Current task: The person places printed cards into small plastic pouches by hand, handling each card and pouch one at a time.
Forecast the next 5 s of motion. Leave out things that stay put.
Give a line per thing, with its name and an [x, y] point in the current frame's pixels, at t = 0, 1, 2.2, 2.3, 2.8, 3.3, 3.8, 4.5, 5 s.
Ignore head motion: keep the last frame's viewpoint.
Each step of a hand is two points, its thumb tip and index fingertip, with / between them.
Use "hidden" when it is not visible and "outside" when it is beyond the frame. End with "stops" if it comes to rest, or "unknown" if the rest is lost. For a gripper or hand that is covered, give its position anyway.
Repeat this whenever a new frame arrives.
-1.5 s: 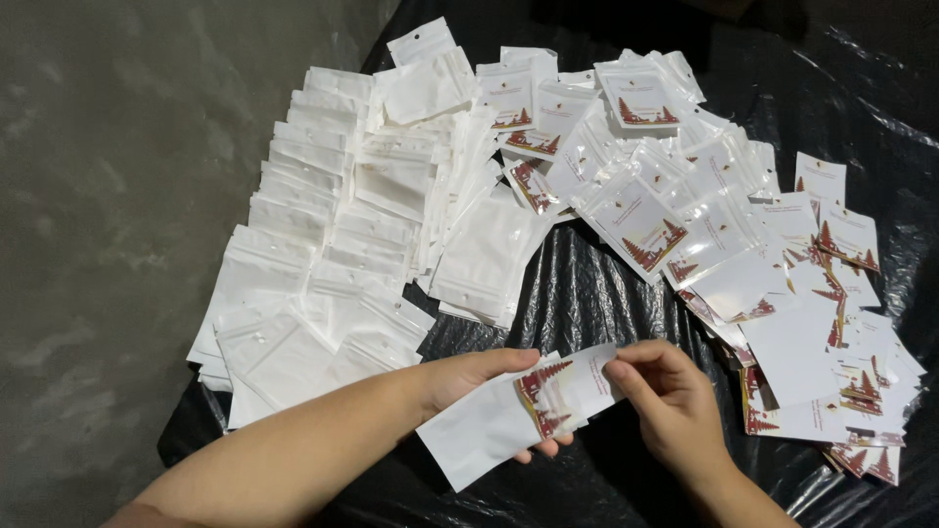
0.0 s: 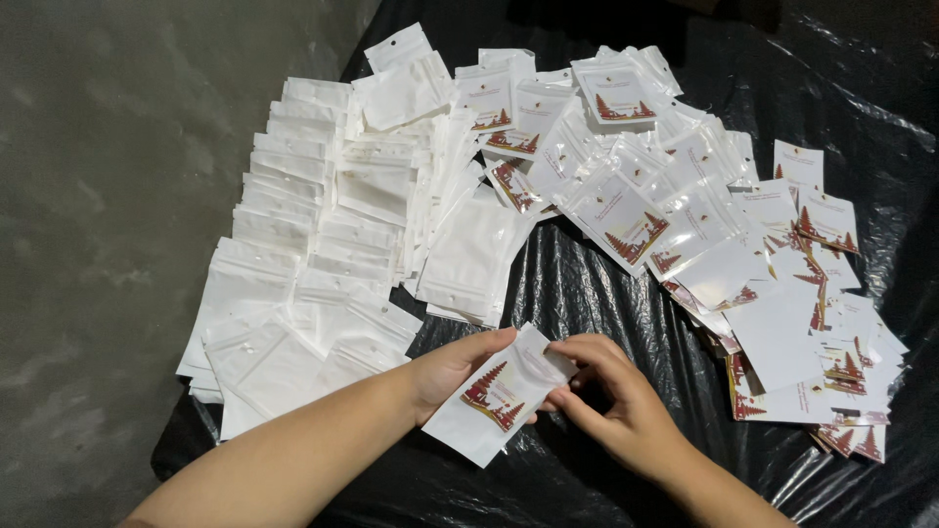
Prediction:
white zip pouch with clear front: [499, 396] [503, 408] [555, 414] [552, 414] [551, 419] [552, 422] [542, 417] [533, 353] [667, 206]
printed card with red temple design: [509, 386] [493, 418] [555, 430] [551, 427] [550, 432] [552, 436] [542, 430] [540, 366] [669, 218]
left hand: [514, 333]/[557, 372] [522, 338]/[549, 330] [541, 374]/[552, 378] [544, 384]/[560, 383] [544, 385]/[563, 391] [542, 383]/[559, 414] [526, 369]/[561, 385] [499, 328]/[523, 331] [478, 342]/[482, 363]
right hand: [556, 393]/[548, 349] [554, 404]/[536, 380] [564, 373]/[559, 359] [555, 382]/[553, 362] [558, 382]/[543, 379] [571, 380]/[547, 379] [580, 372]/[551, 386] [574, 394]/[567, 423] [680, 283]/[684, 285]

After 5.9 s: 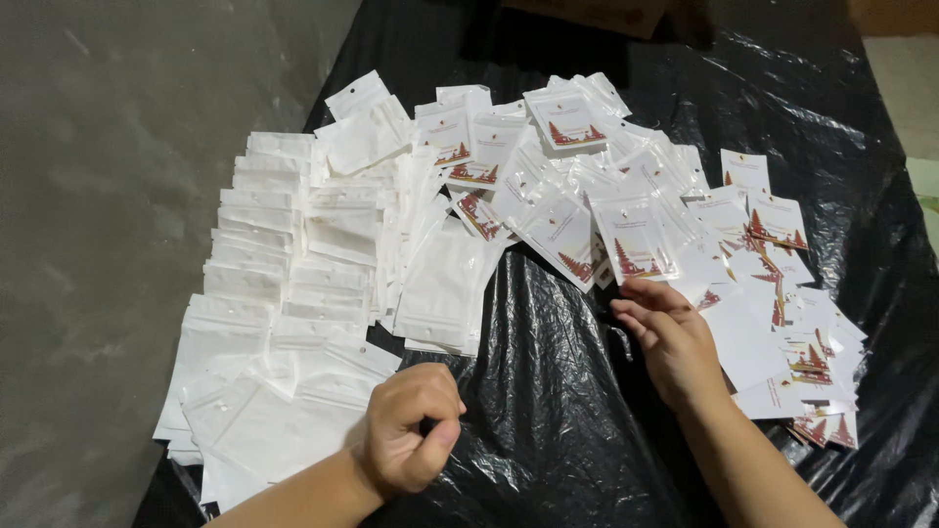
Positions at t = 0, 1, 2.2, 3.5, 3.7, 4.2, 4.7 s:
white zip pouch with clear front: [634, 232] [638, 185] stops
printed card with red temple design: [637, 242] [641, 194] stops
white zip pouch with clear front: [443, 286] [443, 286] [522, 426] [498, 449] [488, 450] [465, 452] [463, 466]
left hand: [453, 419]/[448, 434] [450, 346]/[454, 331] [480, 375]/[493, 382] [473, 414]/[531, 368] [474, 426]/[524, 372] [480, 421]/[516, 372] [470, 435]/[523, 367]
right hand: [638, 314]/[630, 284] [604, 331]/[581, 320] [559, 426]/[539, 372] [532, 417]/[536, 358] [526, 425]/[528, 376] [534, 424]/[523, 390] [525, 442]/[516, 416]

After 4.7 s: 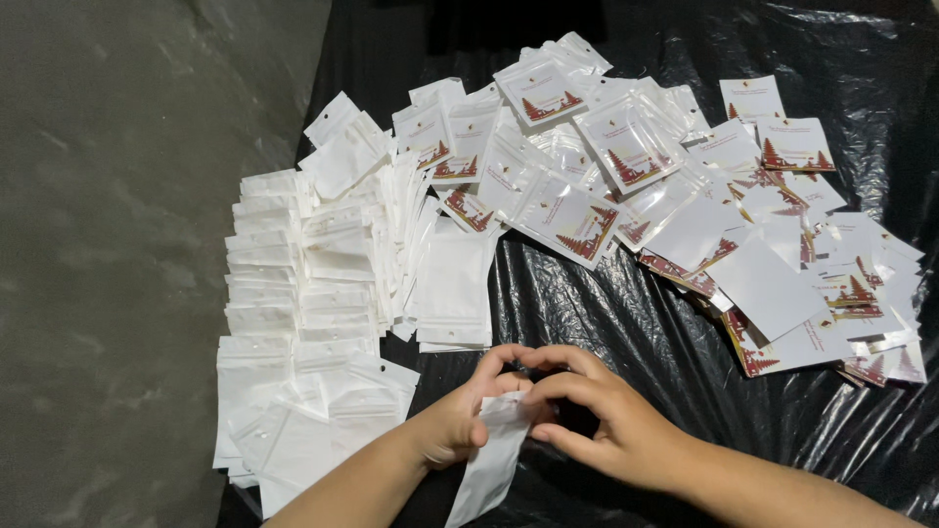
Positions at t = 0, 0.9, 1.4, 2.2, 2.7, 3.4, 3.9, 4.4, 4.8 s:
white zip pouch with clear front: [491, 459] [504, 472] [522, 464] [494, 450] [493, 422] [487, 416] stops
printed card with red temple design: [764, 287] [764, 287] [764, 287] [764, 287] [764, 287] [734, 264] [702, 269] [616, 308] [595, 316]
left hand: [473, 434]/[533, 353] [489, 445]/[543, 357] [521, 443]/[539, 351] [499, 418]/[539, 363] [485, 391]/[523, 352] [472, 383]/[517, 352] stops
right hand: [537, 431]/[524, 406] [533, 466]/[517, 435] [534, 442]/[537, 421] [536, 437]/[532, 419] [561, 394]/[548, 362] [728, 266]/[757, 226] [720, 282]/[718, 250] [637, 320]/[652, 245] [611, 320]/[618, 271]

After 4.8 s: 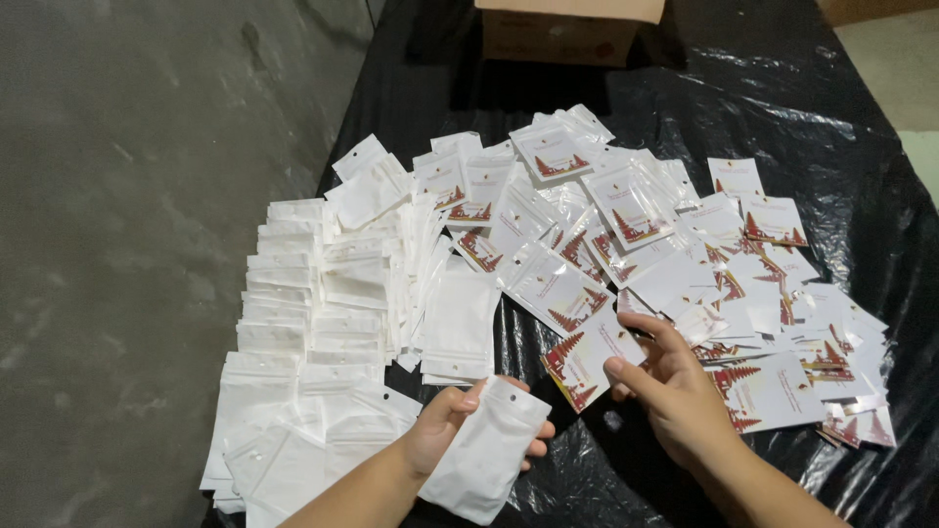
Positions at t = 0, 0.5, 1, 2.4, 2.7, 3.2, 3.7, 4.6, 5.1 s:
printed card with red temple design: [593, 359] [577, 366] [571, 369] [564, 393] [567, 394] [568, 404] [558, 407] [553, 412] [552, 411]
left hand: [476, 407]/[524, 393] [484, 403]/[534, 399] [488, 396]/[546, 387] [493, 404]/[537, 403] [497, 404]/[534, 406] [498, 407]/[534, 407] [503, 392]/[552, 424] [499, 400]/[553, 428] [497, 398]/[553, 425]
right hand: [610, 364]/[616, 319] [603, 374]/[624, 351] [599, 373]/[596, 347] [589, 384]/[579, 378] [596, 375]/[582, 378] [593, 382]/[584, 387] [582, 385]/[568, 386] stops

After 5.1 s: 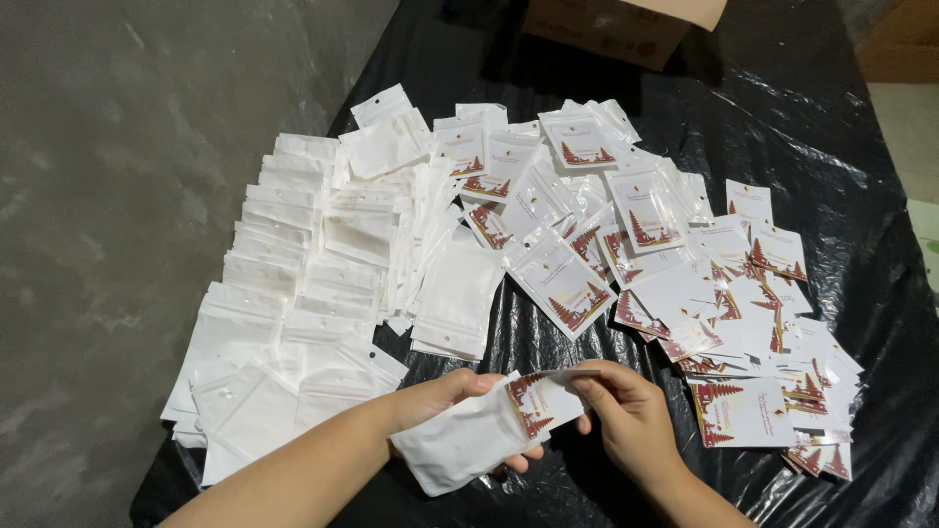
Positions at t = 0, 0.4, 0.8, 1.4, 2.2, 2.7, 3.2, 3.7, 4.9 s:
printed card with red temple design: [550, 402] [552, 400] [547, 403] [543, 405] [553, 406] [555, 410] [552, 407] [543, 408] [535, 369]
left hand: [496, 380]/[543, 416] [499, 382]/[545, 415] [494, 388]/[545, 408] [503, 379]/[542, 419] [505, 385]/[530, 401] [509, 393]/[525, 399] [508, 390]/[525, 399] [505, 383]/[537, 405] [494, 363]/[550, 400]
right hand: [579, 382]/[564, 376] [581, 379]/[568, 376] [576, 379]/[561, 381] [568, 384]/[556, 382] [582, 385]/[566, 390] [589, 392]/[575, 387] [584, 387]/[573, 391] [573, 385]/[561, 385] [542, 423]/[568, 344]

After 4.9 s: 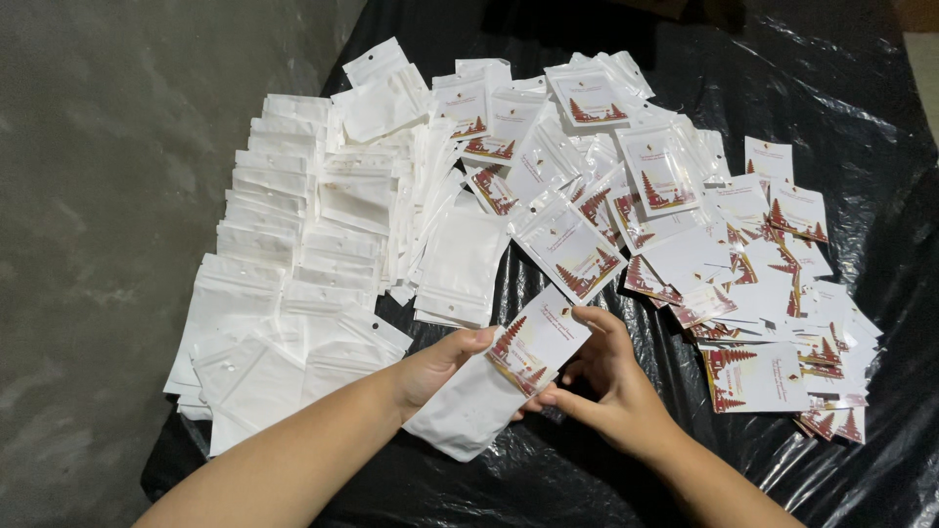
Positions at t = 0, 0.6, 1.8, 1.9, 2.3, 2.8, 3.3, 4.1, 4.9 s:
white zip pouch with clear front: [471, 400] [472, 403] [463, 412] [464, 415] [468, 410] [467, 412] [472, 411] [476, 425] [473, 433]
printed card with red temple design: [538, 340] [544, 347] [543, 379] [538, 387] [537, 385] [523, 395] [511, 403] [507, 418] [497, 432]
left hand: [495, 335]/[554, 371] [497, 337]/[552, 373] [501, 356]/[548, 391] [504, 361]/[547, 391] [504, 359]/[545, 389] [506, 363]/[546, 387] [507, 361]/[542, 390] [514, 376]/[554, 418] [520, 386]/[545, 411]
right hand: [546, 394]/[572, 314] [572, 367]/[588, 327] [583, 361]/[581, 359] [578, 368]/[575, 368] [579, 366]/[576, 359] [565, 374]/[564, 368] [552, 383]/[551, 377] [557, 401]/[540, 393] [540, 421]/[522, 416]

